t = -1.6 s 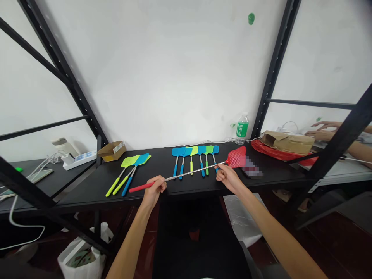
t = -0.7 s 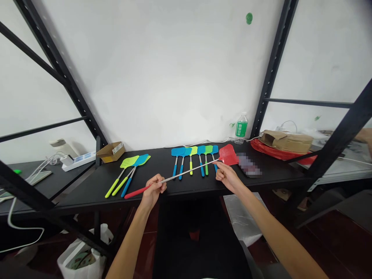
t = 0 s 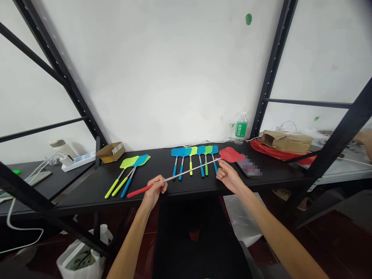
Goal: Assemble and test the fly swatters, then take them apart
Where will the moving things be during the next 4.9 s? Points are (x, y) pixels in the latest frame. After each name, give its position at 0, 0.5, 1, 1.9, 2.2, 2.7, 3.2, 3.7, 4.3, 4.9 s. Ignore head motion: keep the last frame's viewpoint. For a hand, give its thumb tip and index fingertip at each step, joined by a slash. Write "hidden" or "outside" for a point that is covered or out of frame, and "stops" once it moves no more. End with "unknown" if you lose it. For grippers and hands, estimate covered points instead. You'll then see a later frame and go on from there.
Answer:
red telescopic fly swatter: (189, 170) (197, 175) stops
left hand: (163, 180)/(162, 187) (169, 181)/(169, 192) (167, 180)/(164, 192) (165, 178)/(167, 179) (166, 179)/(166, 177) (166, 177)/(167, 183) stops
right hand: (220, 163)/(219, 162) (216, 165)/(214, 174) (217, 164)/(215, 173) (219, 164)/(215, 168) stops

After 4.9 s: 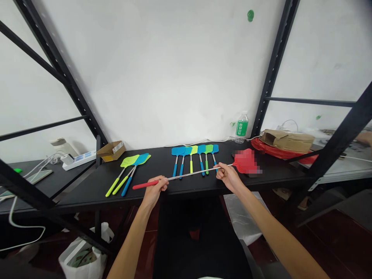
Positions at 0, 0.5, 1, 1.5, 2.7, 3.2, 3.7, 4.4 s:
red telescopic fly swatter: (198, 173) (196, 173) (197, 173) (198, 172) (198, 172) (198, 171) (197, 171) (193, 161)
left hand: (167, 178)/(167, 185) (167, 178)/(167, 184) (167, 178)/(167, 185) (167, 178)/(167, 185) (167, 179)/(165, 181) (167, 180)/(166, 181) (165, 176)/(166, 182) (157, 172)/(158, 179)
right hand: (220, 163)/(216, 167) (220, 163)/(215, 167) (220, 163)/(215, 167) (220, 163)/(216, 167) (219, 163)/(216, 168) (220, 163)/(216, 168) (225, 159)/(218, 157) (251, 146)/(244, 148)

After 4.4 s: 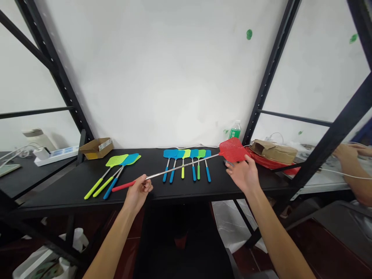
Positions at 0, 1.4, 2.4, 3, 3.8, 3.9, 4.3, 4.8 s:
red telescopic fly swatter: (186, 165) (203, 179) (208, 179) (206, 177) (205, 177) stops
left hand: (146, 175)/(147, 182) (158, 192)/(159, 188) (177, 190)/(179, 187) (173, 189)/(175, 185) stops
right hand: (244, 154)/(237, 155) (257, 161)/(253, 157) (249, 161)/(246, 154) (246, 159)/(243, 153) (246, 159)/(244, 152) (246, 159)/(243, 152) (246, 158)/(244, 151) (238, 160)/(236, 153)

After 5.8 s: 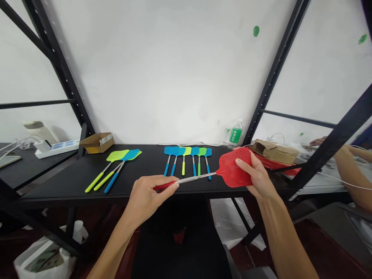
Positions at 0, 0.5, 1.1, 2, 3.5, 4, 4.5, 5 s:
red telescopic fly swatter: (202, 176) (203, 179) (203, 178) (196, 175) (157, 157) (163, 159) stops
left hand: (177, 184)/(178, 184) (182, 187)/(185, 186) (180, 189)/(182, 185) (163, 182)/(164, 183) (146, 174)/(148, 172) (158, 178)/(155, 171) (158, 179)/(160, 178) (119, 180)/(113, 178)
right hand: (237, 159)/(235, 150) (232, 162)/(230, 153) (231, 162)/(226, 154) (230, 161)/(227, 154) (229, 163)/(227, 156) (230, 162)/(227, 158) (229, 163)/(226, 159) (223, 164)/(220, 160)

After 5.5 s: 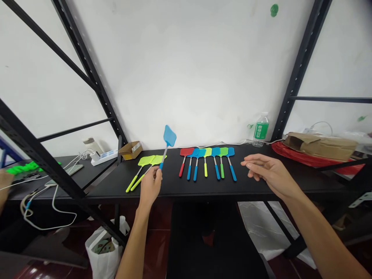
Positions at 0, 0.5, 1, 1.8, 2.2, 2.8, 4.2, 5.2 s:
blue telescopic fly swatter: (166, 152) (243, 167) (235, 170) (230, 172) (229, 173) (229, 170) (234, 173) (233, 172)
left hand: (160, 170)/(162, 170) (214, 191)/(218, 188) (214, 188)/(216, 185) (213, 187)/(214, 191) (211, 187)/(211, 187) (199, 181)/(200, 180) (200, 182)/(199, 181) (193, 181)/(193, 180)
right hand: (248, 164)/(244, 160) (246, 161)/(237, 158) (233, 169)/(230, 169) (229, 168)/(225, 173) (229, 167)/(226, 171) (236, 163)/(235, 167) (233, 164)/(227, 174) (236, 163)/(231, 171)

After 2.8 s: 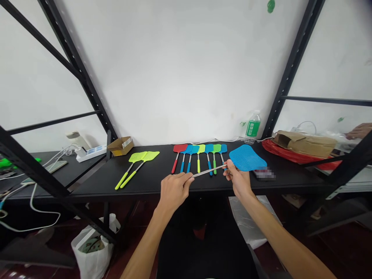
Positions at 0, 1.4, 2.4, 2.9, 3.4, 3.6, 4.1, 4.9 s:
blue telescopic fly swatter: (221, 167) (226, 169) (225, 169) (221, 167) (219, 168) (219, 168) (223, 168) (229, 167)
left hand: (191, 178)/(192, 177) (192, 179)/(192, 178) (185, 178)/(185, 177) (175, 175)/(175, 174) (175, 175)/(175, 174) (176, 176)/(176, 174) (179, 176)/(181, 173) (198, 184)/(200, 187)
right hand: (228, 160)/(227, 164) (225, 161)/(219, 170) (228, 159)/(223, 168) (233, 158)/(228, 165) (235, 159)/(231, 165) (235, 159)/(231, 165) (228, 160)/(225, 170) (228, 161)/(226, 172)

